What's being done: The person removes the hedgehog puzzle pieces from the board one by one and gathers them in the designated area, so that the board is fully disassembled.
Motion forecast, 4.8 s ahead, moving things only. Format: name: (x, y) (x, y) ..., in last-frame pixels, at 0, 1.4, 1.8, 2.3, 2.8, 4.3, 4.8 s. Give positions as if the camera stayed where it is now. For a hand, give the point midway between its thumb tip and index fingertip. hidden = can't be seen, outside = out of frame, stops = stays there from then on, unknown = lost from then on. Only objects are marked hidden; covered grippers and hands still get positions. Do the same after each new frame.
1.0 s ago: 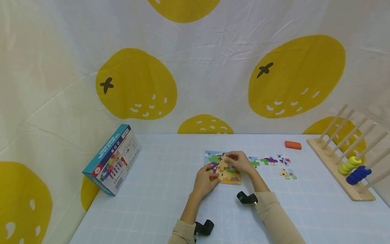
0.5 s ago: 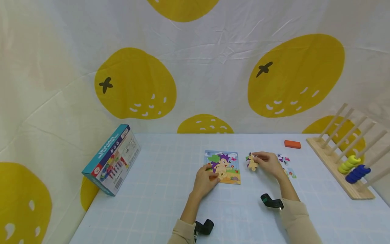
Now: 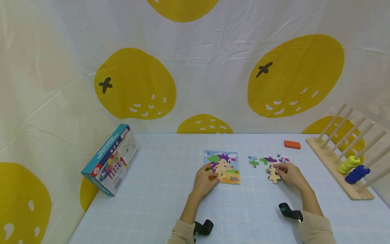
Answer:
right hand: (276, 171) (271, 181) (272, 179) (273, 177) (274, 177) (213, 163) (212, 166)

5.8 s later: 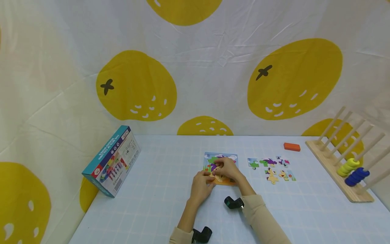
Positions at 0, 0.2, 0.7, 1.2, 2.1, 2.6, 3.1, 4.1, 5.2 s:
purple spikes and flower puzzle piece: (210, 167) (210, 167) (211, 168) (211, 168) (212, 168) (214, 163) (243, 164) (255, 177) (255, 175)
right hand: (213, 169) (213, 169) (214, 170) (214, 167) (213, 164) (219, 160) (247, 162) (257, 179) (257, 177)

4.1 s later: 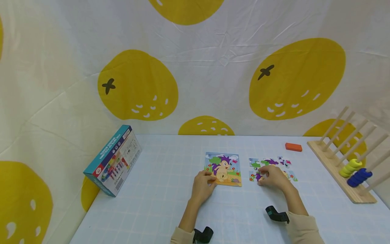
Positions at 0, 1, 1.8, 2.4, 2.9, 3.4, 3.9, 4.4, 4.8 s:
right hand: (259, 179) (259, 177) (259, 175) (259, 175) (248, 169) (230, 173) (230, 175) stops

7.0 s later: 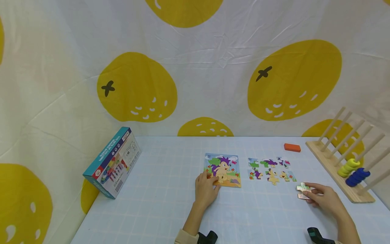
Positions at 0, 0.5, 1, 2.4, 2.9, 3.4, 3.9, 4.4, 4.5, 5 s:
hedgehog belly and feet puzzle piece: (223, 180) (223, 180) (223, 180) (223, 180) (223, 180) (223, 180) (223, 180) (220, 177) (221, 177) (233, 173)
right hand: (306, 188) (299, 192) (296, 195) (286, 181) (240, 169) (220, 176) (218, 179) (219, 178) (219, 176) (234, 171)

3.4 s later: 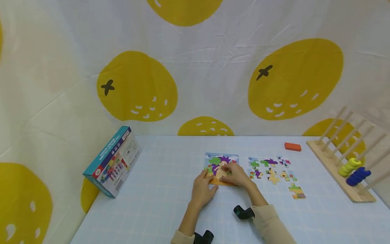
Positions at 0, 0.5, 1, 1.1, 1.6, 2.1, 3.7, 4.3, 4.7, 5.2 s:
hedgehog belly and feet puzzle piece: (221, 180) (221, 180) (221, 177) (221, 176) (233, 172) (266, 179) (276, 189) stops
right hand: (220, 175) (218, 179) (219, 177) (220, 175) (235, 170) (268, 180) (275, 192) (271, 191) (271, 191) (268, 186)

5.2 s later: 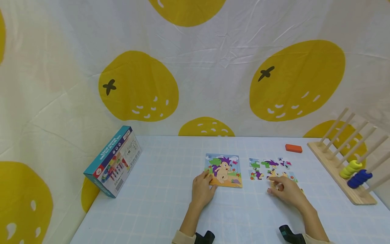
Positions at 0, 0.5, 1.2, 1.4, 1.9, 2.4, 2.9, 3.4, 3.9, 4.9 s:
orange corner puzzle piece with red mushroom: hidden hidden (209, 180) (209, 180) (211, 177) (222, 175) (248, 182) (254, 188) stops
right hand: (269, 187) (234, 173) (210, 176) (211, 176) (214, 175) (224, 170) (249, 177) (253, 185) (248, 194) (252, 193)

